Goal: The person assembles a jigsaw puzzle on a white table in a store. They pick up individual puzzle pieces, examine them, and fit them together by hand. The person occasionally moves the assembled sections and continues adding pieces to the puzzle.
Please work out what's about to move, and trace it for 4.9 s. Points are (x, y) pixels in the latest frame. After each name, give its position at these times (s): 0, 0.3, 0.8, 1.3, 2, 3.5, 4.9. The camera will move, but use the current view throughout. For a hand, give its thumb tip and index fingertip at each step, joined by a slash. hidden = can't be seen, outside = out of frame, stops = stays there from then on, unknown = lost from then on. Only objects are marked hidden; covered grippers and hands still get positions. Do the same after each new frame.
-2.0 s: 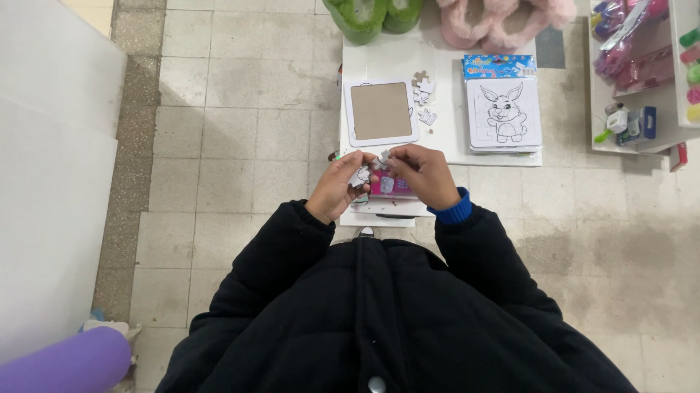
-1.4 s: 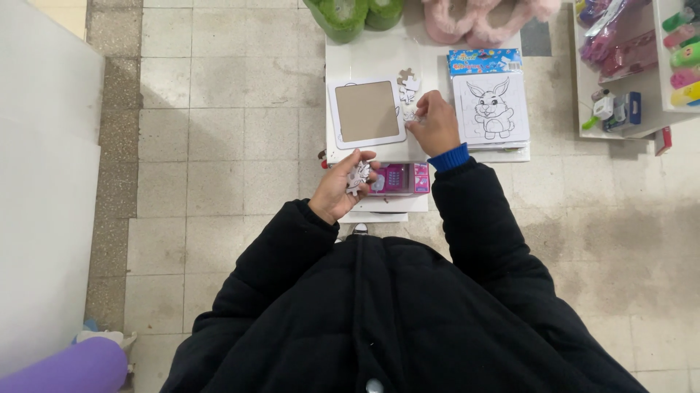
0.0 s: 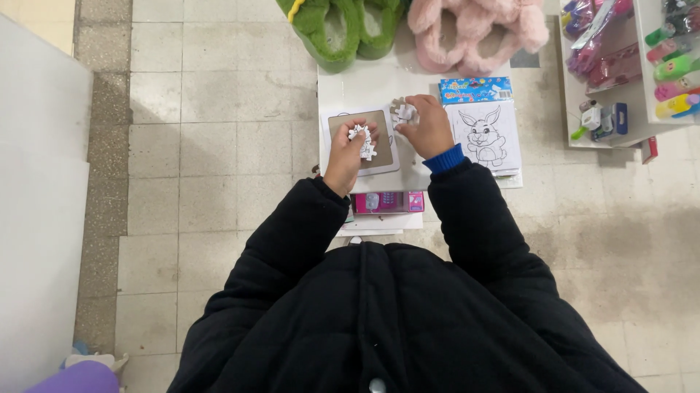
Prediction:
handful of white puzzle pieces: (363, 141) (369, 130) (369, 136) (373, 143) (371, 141) hidden (335, 138)
small pile of puzzle pieces: (404, 112) (402, 112) (403, 120) (401, 127) (397, 127) hidden hidden
left hand: (363, 134)/(366, 125) (369, 134)/(371, 119) (371, 139)/(358, 113) (373, 155)/(370, 127) (363, 153)/(368, 129) (356, 129)/(348, 111) (328, 113)/(332, 120)
right hand: (399, 126)/(407, 100) (397, 127)/(408, 110) (398, 134)/(408, 118) (401, 135)/(407, 121) (395, 132)/(401, 117) (353, 138)/(350, 120) (352, 153)/(348, 133)

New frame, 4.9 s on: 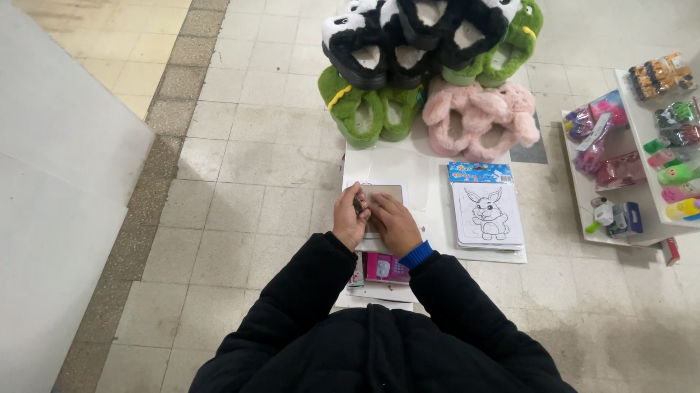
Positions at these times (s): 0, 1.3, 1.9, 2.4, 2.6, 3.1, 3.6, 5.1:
handful of white puzzle pieces: (359, 205) (372, 208) (375, 212) (376, 211) (374, 213) hidden hidden hidden
left hand: (355, 184)/(358, 190) (373, 197)/(376, 196) (377, 200)/(374, 203) (379, 202)/(375, 203) (377, 203)/(378, 195) (370, 204)/(395, 205) (368, 203)/(413, 212) (318, 257)/(337, 253)
right hand: (372, 219)/(370, 202) (392, 206)/(393, 187) (399, 223)/(392, 206) (388, 219)/(389, 204) (399, 211)/(402, 195) (373, 221)/(368, 207) (375, 220)/(378, 212) (321, 269)/(314, 254)

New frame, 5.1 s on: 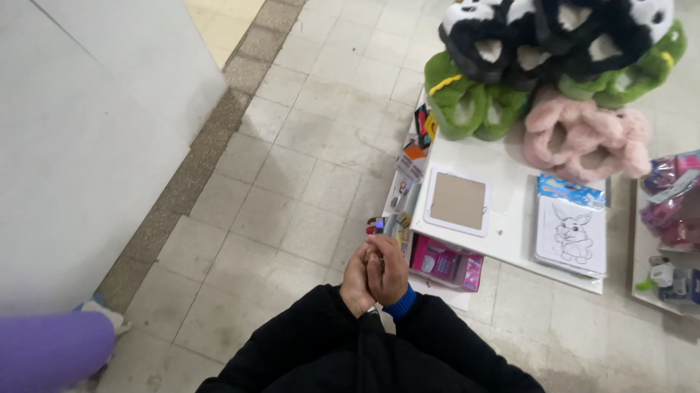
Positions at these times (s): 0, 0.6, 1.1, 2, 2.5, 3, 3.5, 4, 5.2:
left hand: (365, 243)/(384, 245) (302, 203)/(324, 197) (236, 136)/(280, 137) (280, 159)/(300, 156) (267, 142)/(295, 145) (281, 156)/(306, 165) (270, 147)/(296, 143) (274, 146)/(298, 149) (267, 148)/(296, 152)
right hand: (376, 253)/(375, 236) (286, 218)/(278, 199) (236, 163)/(236, 154) (261, 151)/(259, 143) (244, 151)/(248, 139) (259, 150)/(260, 143) (244, 155)/(245, 146) (234, 146)/(243, 125) (250, 159)/(253, 155)

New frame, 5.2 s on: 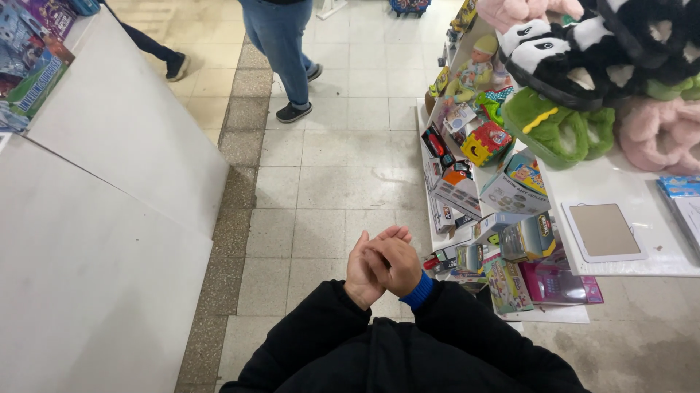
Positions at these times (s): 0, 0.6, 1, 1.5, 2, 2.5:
left hand: (364, 231)/(398, 226) (350, 234)/(392, 219) (387, 257)/(418, 237) (406, 304)/(440, 280) (428, 298)/(461, 271) (485, 306)/(519, 281)
right hand: (367, 254)/(368, 248) (368, 260)/(368, 246) (404, 282)/(405, 272) (451, 325)/(448, 319) (487, 336)/(479, 322) (535, 345)/(539, 340)

